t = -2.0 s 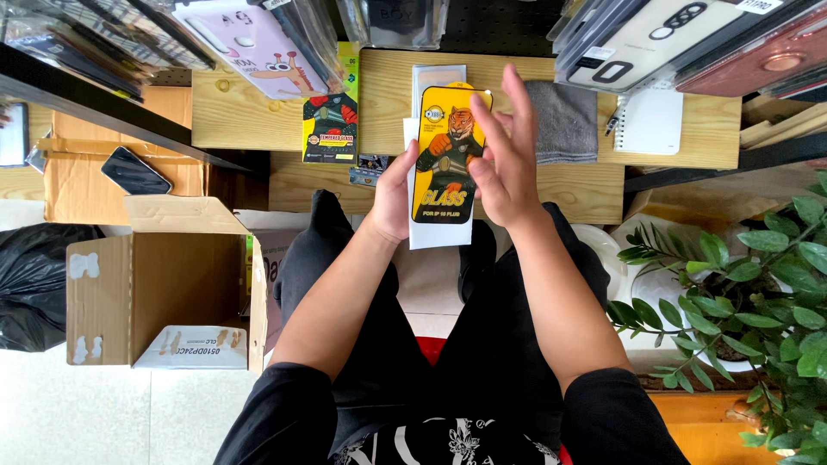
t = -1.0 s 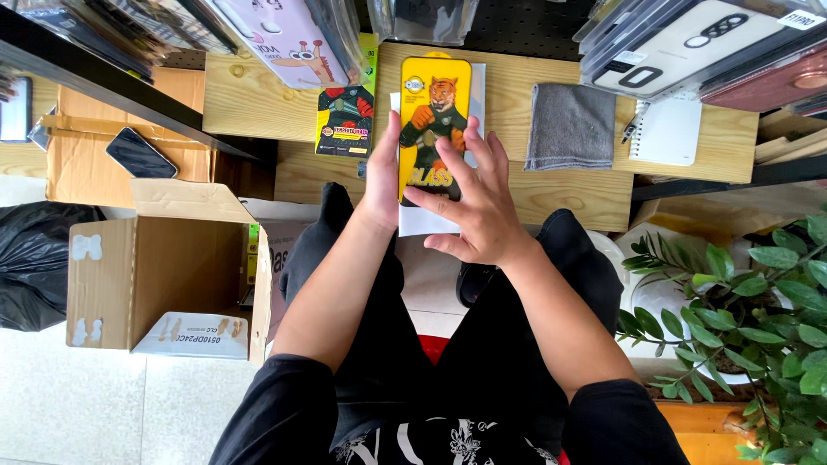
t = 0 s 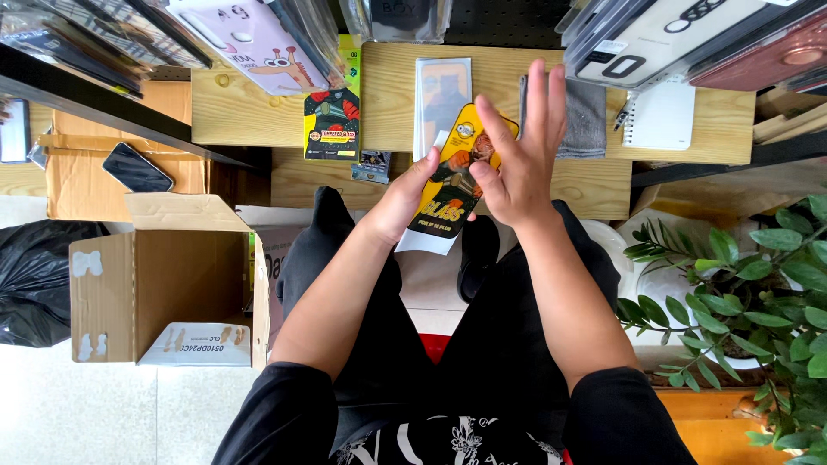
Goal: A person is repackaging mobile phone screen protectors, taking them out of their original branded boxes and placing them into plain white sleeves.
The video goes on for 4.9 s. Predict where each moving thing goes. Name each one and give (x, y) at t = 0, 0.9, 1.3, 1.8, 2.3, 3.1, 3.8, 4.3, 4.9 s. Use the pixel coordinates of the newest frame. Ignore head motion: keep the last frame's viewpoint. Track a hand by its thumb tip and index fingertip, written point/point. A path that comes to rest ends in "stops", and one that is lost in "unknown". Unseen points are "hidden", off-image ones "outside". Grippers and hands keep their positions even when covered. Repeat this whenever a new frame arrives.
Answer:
yellow tiger-print screen protector: (461, 172) (400, 125) (421, 137) (456, 165) (462, 170) (558, 147) (550, 155) (519, 146) (460, 185)
white paper sleeve: (424, 239) (399, 218) (413, 223) (422, 239) (425, 244) (437, 203) (437, 220) (470, 232) (456, 196)
left hand: (436, 149)/(479, 163) (360, 99)/(419, 97) (377, 112)/(439, 112) (428, 141)/(474, 149) (434, 143)/(478, 153) (456, 179)/(454, 181) (466, 203)/(461, 201) (478, 200)/(484, 195) (461, 158)/(458, 164)
right hand: (480, 172)/(477, 103) (401, 246)/(377, 198) (446, 215)/(420, 160) (496, 148)/(500, 87) (522, 137)/(496, 88) (661, 102)/(591, 70) (642, 100)/(564, 77) (602, 103)/(531, 87) (513, 121)/(471, 118)

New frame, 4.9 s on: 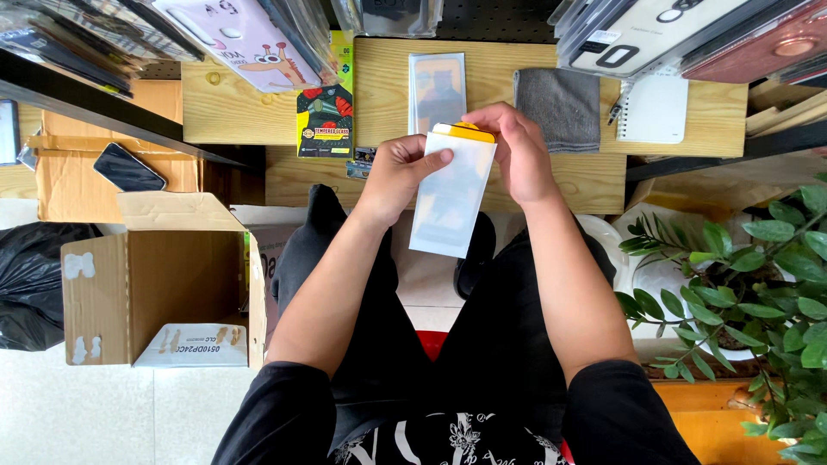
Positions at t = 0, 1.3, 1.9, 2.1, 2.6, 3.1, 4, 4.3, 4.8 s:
white paper sleeve: (452, 192) (446, 138) (446, 144) (443, 141) (445, 144) (439, 142) (328, 107) (329, 102) (330, 98)
left hand: (457, 154)/(453, 160) (435, 143)/(405, 142) (434, 145)/(396, 154) (434, 144)/(406, 126) (431, 144)/(424, 122) (433, 137)/(421, 125) (310, 103)/(293, 86) (345, 111)/(303, 86) (352, 113)/(304, 88)
right hand: (508, 116)/(466, 114) (458, 135)/(498, 124) (460, 141)/(498, 148) (461, 141)/(500, 96) (468, 147)/(472, 128) (453, 144)/(462, 126) (480, 117)/(483, 111) (481, 118)/(479, 125) (478, 119)/(475, 122)

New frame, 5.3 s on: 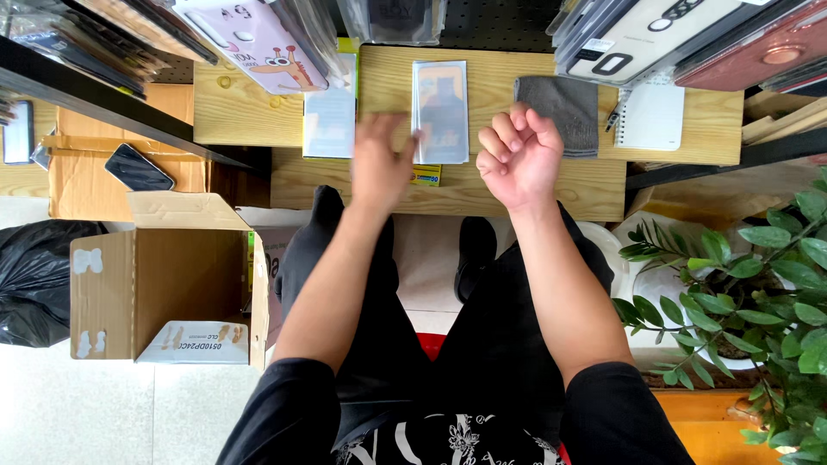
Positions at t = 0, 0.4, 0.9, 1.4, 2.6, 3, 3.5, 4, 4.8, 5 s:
white paper sleeve: (441, 111) (441, 111) (441, 111) (438, 111) (415, 227) (447, 241) (441, 244) (446, 235) (416, 269) (416, 271)
left hand: (408, 134)/(395, 110) (474, 180)/(457, 145) (459, 162)/(467, 145) (426, 152)/(424, 163) (423, 218)/(431, 201) (449, 232)/(459, 215) (392, 268)/(383, 233) (370, 268)/(346, 232) (390, 251)/(441, 231) (387, 251)/(444, 239)
right hand: (529, 111)/(522, 129) (492, 134)/(483, 161) (502, 120)/(484, 152) (445, 146)/(471, 133) (527, 256)/(556, 227) (531, 245)/(531, 228) (437, 268)/(433, 252) (444, 257)/(445, 243) (427, 290)/(426, 305) (423, 297)/(423, 301)

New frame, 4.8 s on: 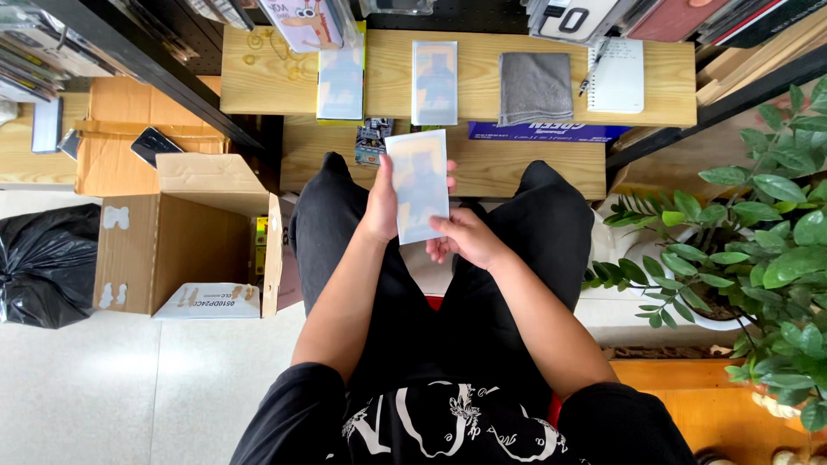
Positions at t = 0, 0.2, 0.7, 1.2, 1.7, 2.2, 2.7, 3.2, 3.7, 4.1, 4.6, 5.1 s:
white paper sleeve: (419, 186) (418, 187) (418, 186) (418, 189) (423, 222) (457, 284) (443, 318) (426, 332) (420, 325) (400, 325) (382, 325) (394, 225)
yellow tiger-print screen protector: hidden hidden (415, 132) (411, 128) (427, 153) (486, 204) (472, 228) (441, 267) (431, 259) (422, 255) (404, 250) (427, 267)
left hand: (400, 138)/(440, 145) (396, 143)/(443, 150) (393, 147)/(444, 157) (382, 153)/(444, 161) (396, 179)/(449, 182) (431, 232)/(497, 254) (420, 231)/(496, 244) (407, 224)/(476, 236) (394, 219)/(462, 224) (386, 216)/(441, 213) (359, 210)/(430, 214) (396, 232)/(455, 229)
right hand: (428, 219)/(427, 234) (425, 223)/(425, 229) (424, 233)/(427, 229) (425, 230)/(426, 235) (469, 202)/(451, 195) (547, 173)/(493, 140) (538, 172)/(487, 144) (486, 205)/(447, 198) (468, 259)/(458, 195) (435, 299)/(420, 235) (420, 365)/(401, 315) (433, 289)/(435, 220)

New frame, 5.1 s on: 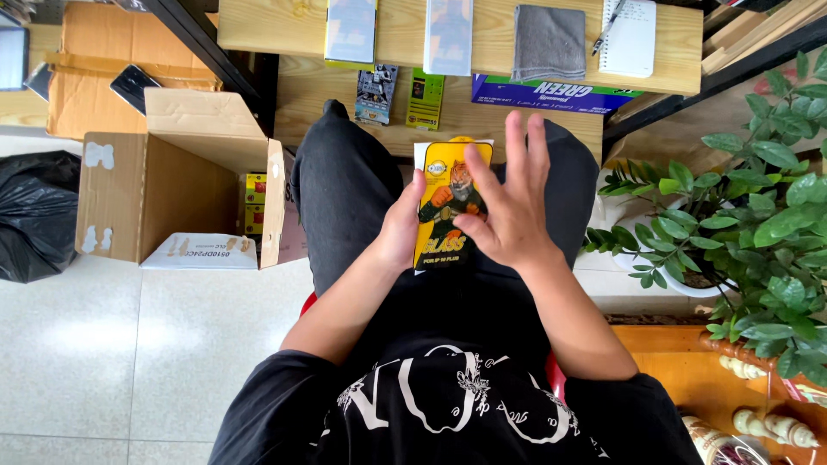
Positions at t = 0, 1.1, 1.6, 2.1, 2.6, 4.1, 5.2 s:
white paper sleeve: (421, 155) (407, 256) (418, 149) (421, 151) (424, 154) (417, 155) (458, 246)
yellow tiger-print screen protector: (450, 204) (409, 179) (446, 206) (448, 210) (451, 208) (451, 213) (434, 202)
left hand: (422, 164)/(478, 168) (362, 140)/(431, 127) (402, 161)/(465, 164) (415, 165)/(477, 176) (416, 160)/(475, 170) (411, 171)/(472, 174) (414, 151)/(456, 165)
right hand: (458, 222)/(466, 149) (447, 278)/(432, 228) (436, 282)/(408, 237) (470, 229)/(476, 156) (435, 267)/(413, 210) (483, 215)/(498, 147) (464, 251)/(459, 177)

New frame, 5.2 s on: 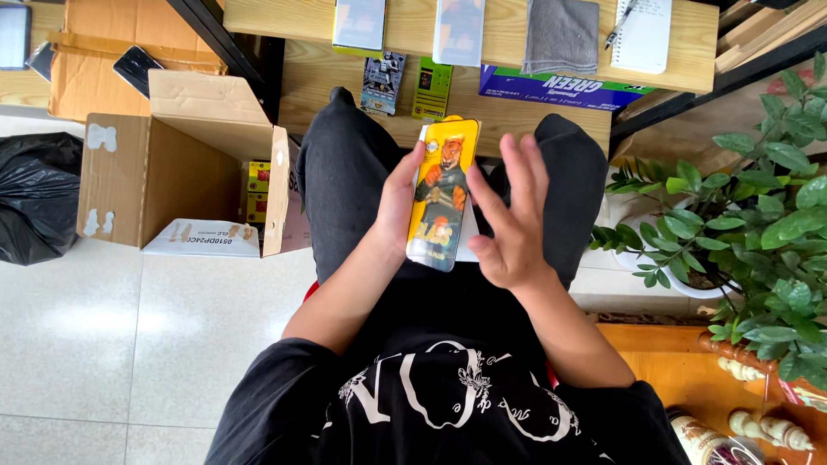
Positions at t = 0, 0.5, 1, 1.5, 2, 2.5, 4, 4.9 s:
white paper sleeve: (465, 239) (455, 199) (456, 203) (433, 230) (462, 215) (460, 214) (465, 219) (483, 208)
yellow tiger-print screen protector: (442, 194) (418, 165) (411, 167) (417, 173) (416, 176) (415, 176) (489, 227) hidden
left hand: (423, 141)/(466, 157) (387, 124)/(435, 128) (370, 131)/(398, 100) (368, 136)/(390, 110) (365, 138)/(392, 113) (367, 135)/(400, 110) (470, 204)/(487, 142) (505, 263)/(469, 137)
right hand: (473, 244)/(471, 168) (465, 283)/(450, 218) (471, 283)/(450, 225) (442, 278)/(435, 225) (449, 282)/(435, 234) (468, 277)/(461, 223) (523, 265)/(473, 207) (496, 252)/(504, 147)

